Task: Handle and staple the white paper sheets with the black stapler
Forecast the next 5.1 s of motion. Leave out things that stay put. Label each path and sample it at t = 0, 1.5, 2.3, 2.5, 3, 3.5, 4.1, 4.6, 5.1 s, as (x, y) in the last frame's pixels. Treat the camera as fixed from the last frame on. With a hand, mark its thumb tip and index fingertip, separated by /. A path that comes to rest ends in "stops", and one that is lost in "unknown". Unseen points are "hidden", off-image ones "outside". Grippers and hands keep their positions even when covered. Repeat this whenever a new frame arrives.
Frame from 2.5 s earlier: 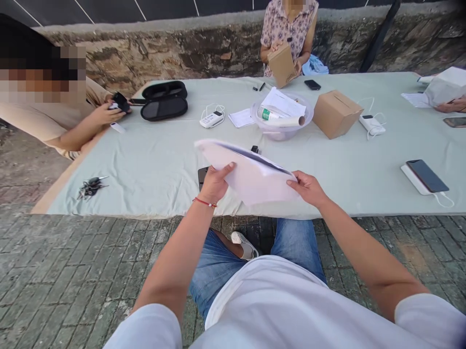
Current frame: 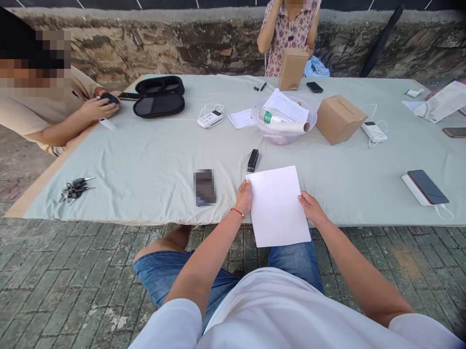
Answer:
stack of white paper sheets: (277, 206) (278, 213) (279, 214) (280, 213) (281, 213) (281, 215) (280, 214) (272, 210) (269, 209)
left hand: (251, 179)/(252, 180) (253, 181)/(255, 185) (253, 181)/(255, 185) (252, 182)/(255, 185) (251, 183)/(254, 189) (253, 183)/(254, 189) (253, 183)/(252, 190) (250, 177)/(248, 184) (247, 176)/(246, 183)
right hand: (298, 196)/(293, 195) (252, 178)/(253, 181) (262, 176)/(263, 181) (261, 177)/(260, 181) (261, 180)/(258, 182) (260, 180)/(261, 185) (288, 180)/(281, 174) (285, 176)/(281, 178) (286, 175)/(283, 178)

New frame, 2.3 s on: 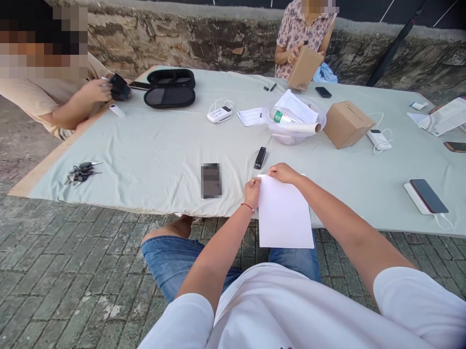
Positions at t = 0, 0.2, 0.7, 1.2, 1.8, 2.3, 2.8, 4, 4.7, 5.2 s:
stack of white paper sheets: (284, 211) (285, 211) (286, 211) (286, 213) (285, 212) (277, 208) (274, 207) stops
left hand: (261, 178)/(262, 182) (260, 179)/(262, 182) (259, 179)/(260, 185) (261, 179)/(260, 186) (260, 179)/(258, 187) (258, 173)/(256, 180) (254, 172)/(253, 179) (254, 173)/(251, 180) stops
right hand: (269, 174)/(270, 178) (268, 174)/(267, 178) (269, 177)/(265, 179) (267, 177)/(268, 182) (295, 179)/(288, 173) (292, 176)/(287, 177) (293, 175)/(289, 177) (288, 176)/(282, 174) (291, 176)/(289, 179) (292, 175)/(287, 175)

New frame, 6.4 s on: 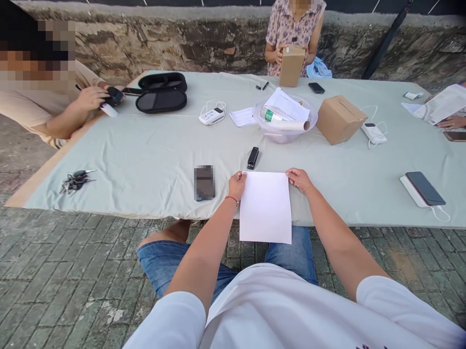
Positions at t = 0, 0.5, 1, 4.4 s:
left hand: (248, 173)/(242, 180) (249, 174)/(244, 176) (249, 173)/(245, 174) (253, 157)/(248, 159)

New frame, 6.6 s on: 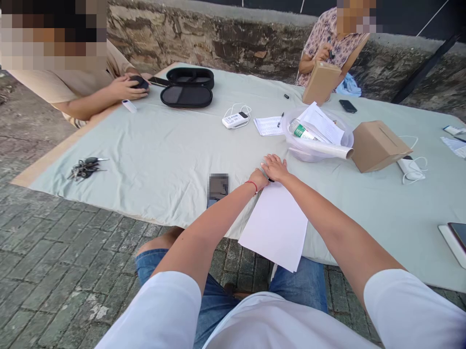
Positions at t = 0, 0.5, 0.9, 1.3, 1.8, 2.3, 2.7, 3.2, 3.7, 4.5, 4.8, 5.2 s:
stack of white paper sheets: (275, 223) (271, 226) (269, 227) (271, 225) (275, 231) (286, 236) (293, 222) stops
left hand: (271, 182)/(265, 173) (270, 185)/(265, 174) (270, 186)/(267, 175) (270, 186)/(264, 175) (267, 192)/(264, 189) (260, 200)/(259, 199) (272, 205)/(275, 207) (264, 208)/(259, 206) (265, 214)/(256, 204) (259, 204)/(255, 206) (264, 209)/(256, 205) (261, 205)/(256, 204)
right hand: (263, 163)/(263, 158) (263, 163)/(263, 158) (263, 163)/(264, 159) (277, 154)/(275, 151) (320, 218)/(315, 209) (309, 229)/(306, 219) (312, 214)/(310, 210) (310, 215)/(306, 212) (313, 214)/(310, 209) (313, 215)/(308, 214) (312, 214)/(310, 212) (313, 213)/(312, 217)

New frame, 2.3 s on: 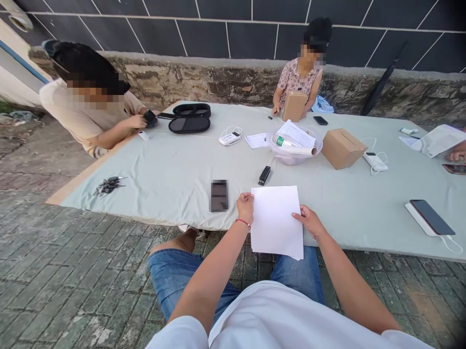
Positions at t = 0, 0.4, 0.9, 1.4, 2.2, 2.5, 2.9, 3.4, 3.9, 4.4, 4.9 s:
stack of white paper sheets: (277, 221) (281, 208) (280, 212) (281, 213) (280, 212) (281, 213) (281, 212) (279, 214) (289, 183) (299, 196) (284, 200)
left hand: (253, 195)/(252, 194) (261, 195)/(265, 198) (256, 200)/(253, 201) (257, 204)/(250, 199) (253, 198)/(250, 201) (257, 201)/(250, 200) (254, 198)/(250, 200) (257, 199)/(253, 197) (266, 186)/(259, 170) (275, 204)/(275, 192) (269, 192)/(272, 191)
right hand: (294, 211)/(292, 206) (295, 200)/(294, 198) (295, 202)/(293, 202) (297, 201)/(295, 199) (296, 202)/(294, 203) (296, 201)/(295, 201) (297, 200)/(298, 205) (294, 199)/(290, 198) (310, 187)/(306, 177) (306, 200)/(303, 191) (308, 219)/(300, 217)

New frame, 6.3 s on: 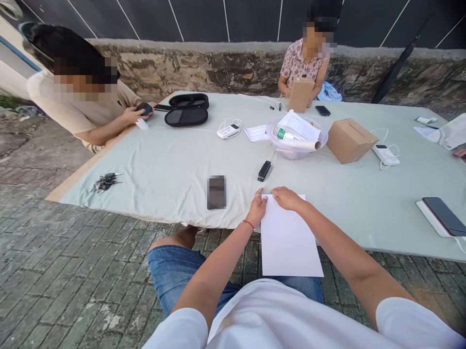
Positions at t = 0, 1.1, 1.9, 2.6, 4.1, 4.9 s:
left hand: (268, 196)/(263, 189) (267, 196)/(261, 187) (263, 196)/(263, 190) (263, 196)/(265, 196) (262, 195)/(262, 194) (264, 194)/(261, 199)
right hand: (274, 196)/(268, 192) (279, 198)/(265, 193) (297, 195)/(290, 195) (287, 196)/(283, 194) (293, 193)/(291, 196) (294, 194)/(293, 195)

